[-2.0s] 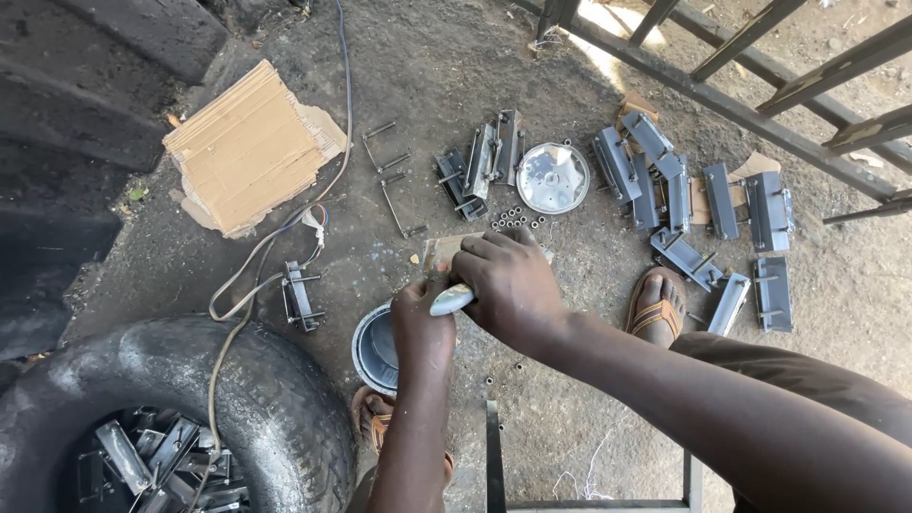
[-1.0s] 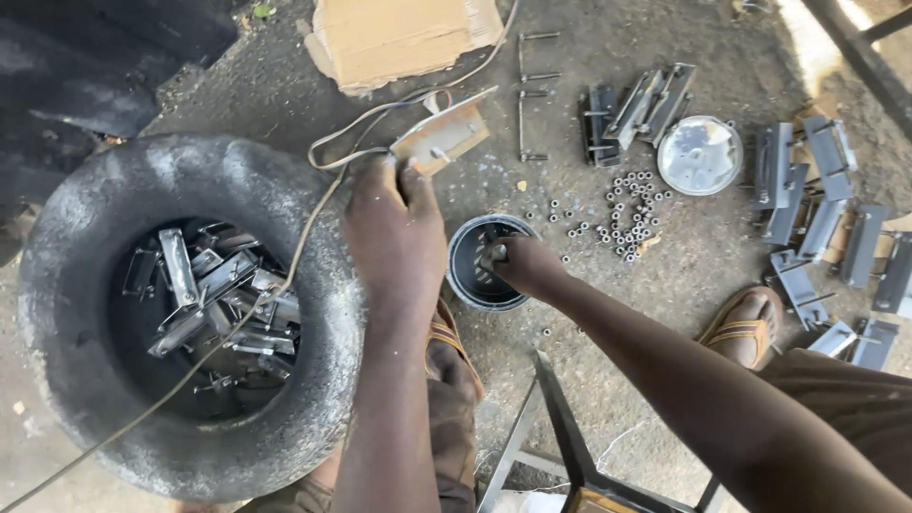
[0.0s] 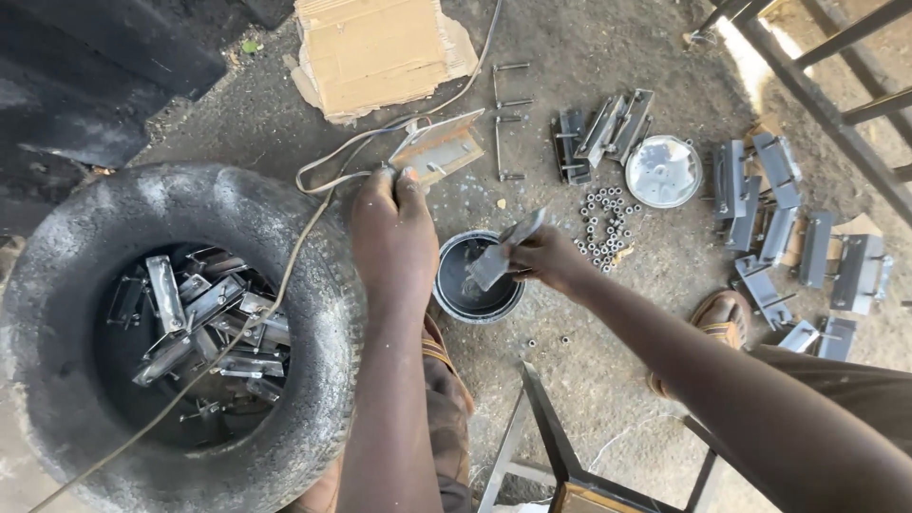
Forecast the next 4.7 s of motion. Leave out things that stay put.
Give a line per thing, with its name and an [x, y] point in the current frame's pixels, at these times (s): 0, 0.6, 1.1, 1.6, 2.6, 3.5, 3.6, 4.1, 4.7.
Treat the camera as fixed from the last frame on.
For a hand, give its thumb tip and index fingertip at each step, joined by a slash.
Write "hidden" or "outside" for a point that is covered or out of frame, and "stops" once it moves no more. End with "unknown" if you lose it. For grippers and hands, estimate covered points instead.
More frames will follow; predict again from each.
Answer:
grey paintbrush: [506, 249] [469, 265] [489, 274] [549, 227] [693, 131] [732, 112] [751, 105] [687, 125] [710, 98]
metal angle bracket with holes: [439, 148] [422, 145] [448, 146] [469, 140] [620, 140] [599, 139] [593, 139] [576, 145] [588, 160]
left hand: [403, 177]/[413, 178] [386, 176]/[393, 173] [407, 176]/[412, 175] [425, 168]/[426, 170] [571, 150]/[581, 177] [546, 164]/[556, 180] [538, 172]/[548, 186] [536, 174]/[544, 185] [536, 181]/[545, 203]
right hand: [504, 252]/[507, 242] [471, 270]/[467, 258] [487, 284]/[484, 270] [562, 217]/[562, 211] [713, 122]/[698, 126] [757, 101]/[749, 99] [773, 90]/[766, 89] [713, 116]/[697, 111] [715, 102]/[708, 97]

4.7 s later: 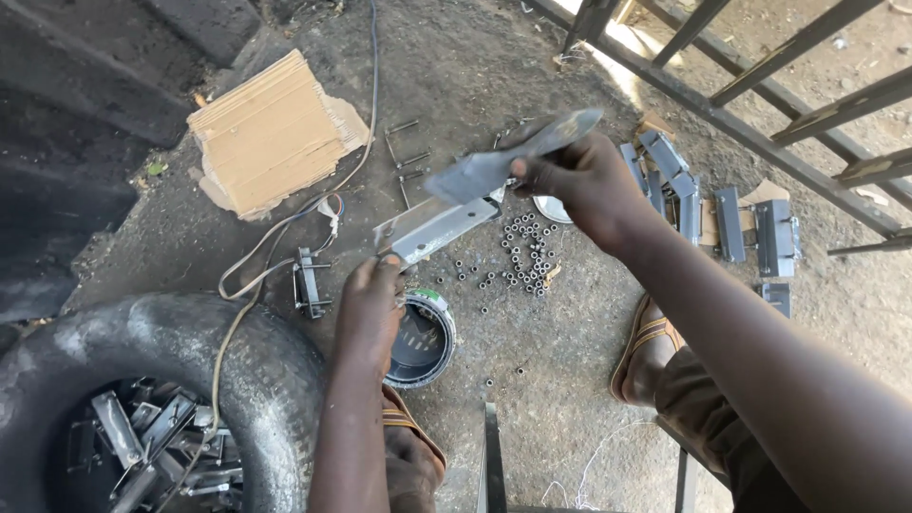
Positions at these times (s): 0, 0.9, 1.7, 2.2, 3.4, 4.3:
grey paintbrush: [510, 157] [443, 234] [486, 182] [496, 160] [521, 144] [528, 149]
metal angle bracket with holes: [437, 227] [448, 258] [439, 227] [444, 225] [425, 225] [422, 232]
left hand: [390, 261]/[411, 274] [420, 269]/[428, 273] [405, 265]/[416, 268] [404, 266]/[413, 265] [388, 268]/[401, 269] [375, 274]/[367, 281]
right hand: [512, 161]/[512, 154] [439, 245]/[428, 232] [479, 203]/[480, 186] [497, 167]/[499, 159] [514, 147]/[522, 136] [527, 162]/[520, 154]

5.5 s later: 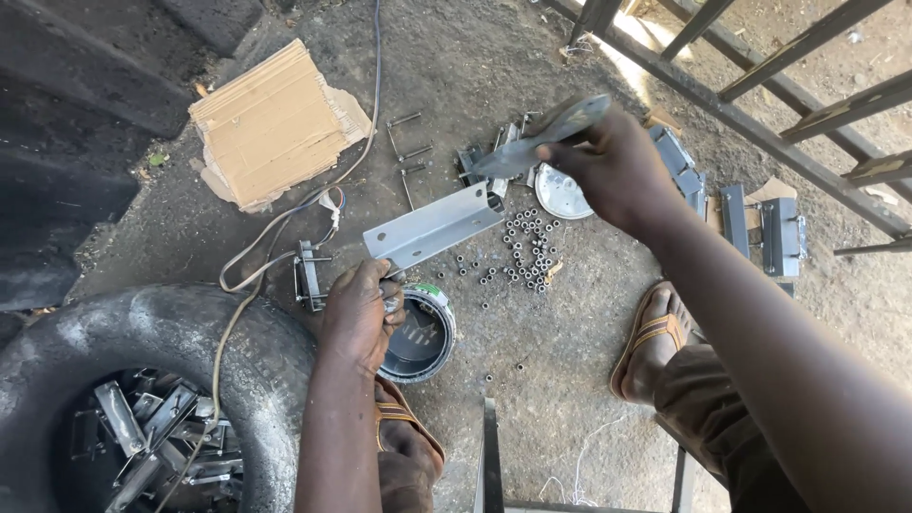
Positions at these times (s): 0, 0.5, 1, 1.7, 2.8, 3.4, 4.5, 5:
grey paintbrush: [536, 141] [521, 150] [504, 182] [501, 171] [603, 116] [457, 256] [456, 280] [456, 300]
metal angle bracket with holes: [433, 228] [436, 229] [442, 238] [477, 237] [400, 208] [430, 244] hidden hidden
left hand: [385, 264]/[399, 269] [388, 262]/[401, 271] [401, 265]/[413, 270] [410, 258]/[413, 266] [350, 251]/[354, 243] [418, 270]/[436, 274] [443, 297]/[438, 291] [445, 314]/[450, 307]
right hand: [535, 151]/[535, 132] [530, 159]/[524, 136] [506, 200]/[486, 182] [499, 154]/[494, 158] [587, 112]/[585, 115] [460, 269]/[456, 256] [463, 286]/[464, 276] [467, 302]/[465, 291]

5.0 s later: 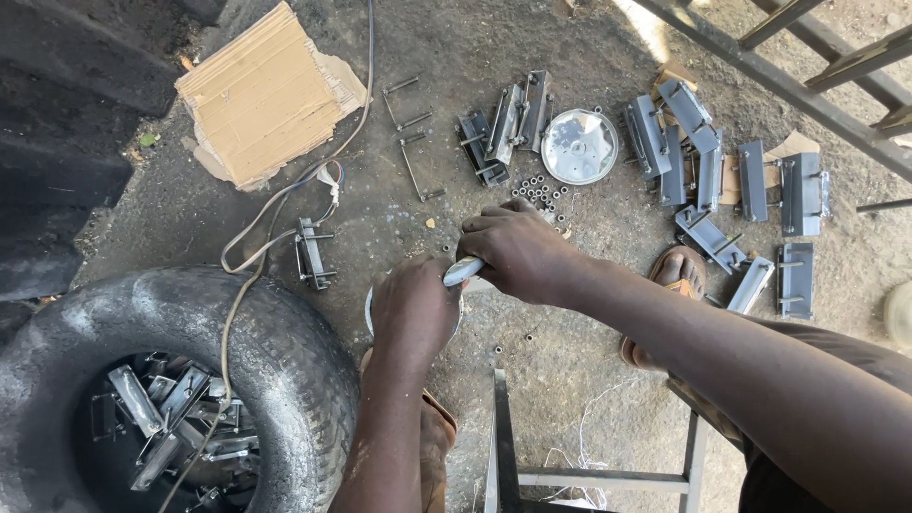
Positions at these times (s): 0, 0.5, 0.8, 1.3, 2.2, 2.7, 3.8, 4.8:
grey paintbrush: [463, 271] [492, 185] [538, 147] [594, 181] [574, 162] stops
metal angle bracket with holes: hidden [461, 258] [411, 226] [430, 201] [341, 209] [354, 201] [337, 189] [333, 212]
metal strap with two bolts: [392, 110] [392, 110] [392, 110] [392, 110] [392, 110] [392, 110] [392, 110] [426, 189]
metal strap with two bolts: [412, 171] [412, 171] [412, 171] [412, 171] [411, 173] [460, 212] [450, 232] [484, 254]
left hand: [452, 288]/[457, 280] [436, 273]/[438, 274] [383, 247]/[388, 245] [398, 233]/[405, 243] [309, 250]/[320, 254] [322, 243]/[335, 240] [321, 249]/[336, 278] [325, 270]/[344, 276]
right hand: [474, 274]/[471, 263] [478, 206]/[478, 210] [509, 151]/[513, 171] [602, 176]/[605, 184] [461, 230]/[440, 211] [480, 247]/[491, 245] [471, 227]/[473, 226] [448, 212]/[447, 219]

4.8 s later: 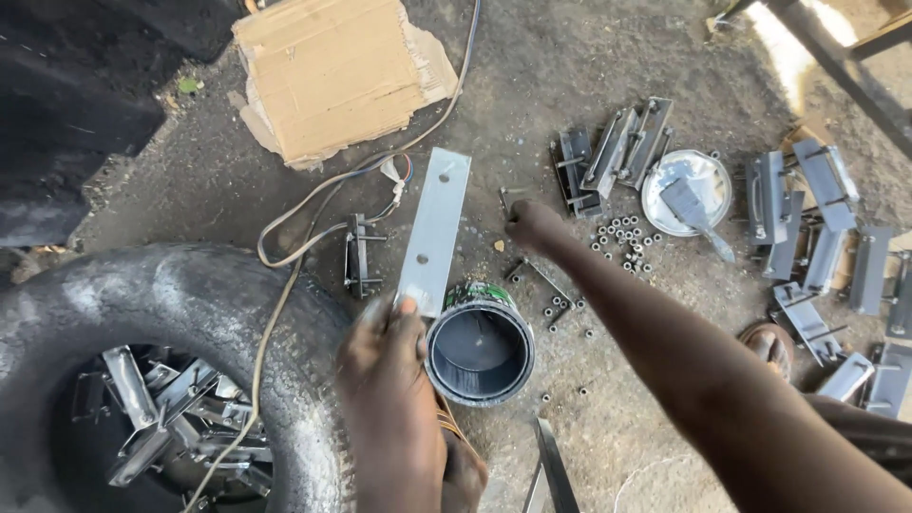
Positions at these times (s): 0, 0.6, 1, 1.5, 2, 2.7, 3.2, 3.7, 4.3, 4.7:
metal angle bracket with holes: [433, 232] [607, 233] [608, 199] [625, 190] [643, 192] [675, 200] [671, 207] [584, 187] [606, 209] [615, 227]
metal strap with two bolts: [506, 204] [832, 411] [869, 187] outside [872, 204] [847, 218] [740, 215] [631, 194] [665, 207] [682, 220]
left hand: [412, 305]/[433, 315] [555, 317]/[565, 304] [551, 269]/[553, 255] [570, 253]/[578, 246] [591, 256]/[588, 244] [611, 264]/[614, 250] [604, 271]/[609, 258] [528, 251]/[539, 252] [551, 261]/[561, 256] [564, 267]/[570, 267]
right hand: [514, 229]/[512, 237] [802, 301]/[824, 318] [788, 190]/[767, 203] [845, 211]/[822, 214] [793, 202]/[766, 200] [768, 213]/[737, 223] [820, 183]/[807, 205] [662, 291]/[663, 281] [685, 239]/[702, 239] [685, 241]/[694, 236]

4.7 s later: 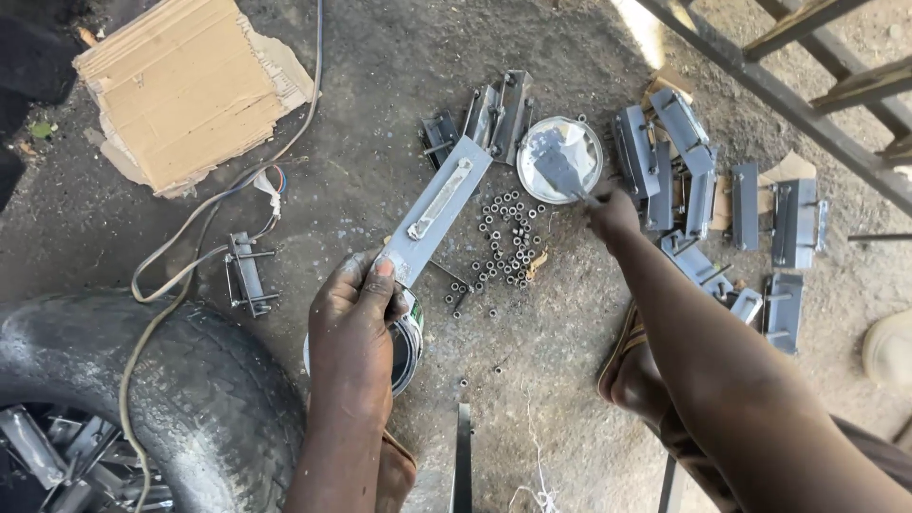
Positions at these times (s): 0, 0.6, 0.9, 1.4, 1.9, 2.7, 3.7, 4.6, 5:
grey paintbrush: [569, 180] hidden hidden hidden hidden [583, 263] hidden hidden hidden
metal angle bracket with holes: [435, 211] [437, 209] [448, 209] [454, 203] [449, 204] [393, 204] [317, 201] [398, 147] [419, 157]
metal strap with two bolts: [439, 198] [443, 197] [454, 199] [457, 192] [458, 187] [372, 184] [300, 181] [365, 135] [391, 142]
metal strap with two bolts: [450, 276] [450, 276] [450, 276] [450, 276] [450, 276] [450, 276] [450, 254] [573, 146] [535, 171]
left hand: [387, 259]/[400, 257] [367, 255]/[386, 259] [375, 253]/[392, 244] [378, 247]/[383, 244] [378, 250]/[385, 245] [346, 264]/[362, 253] [291, 273]/[309, 281] [364, 244]/[359, 257] [382, 252]/[374, 263]
right hand: [584, 207]/[594, 201] [722, 90]/[685, 110] [743, 10]/[718, 29] [714, 37]/[698, 44] [721, 26]/[698, 36] [576, 169]/[579, 155] [489, 259]/[478, 237] [554, 185]/[540, 173] [525, 202]/[509, 190]

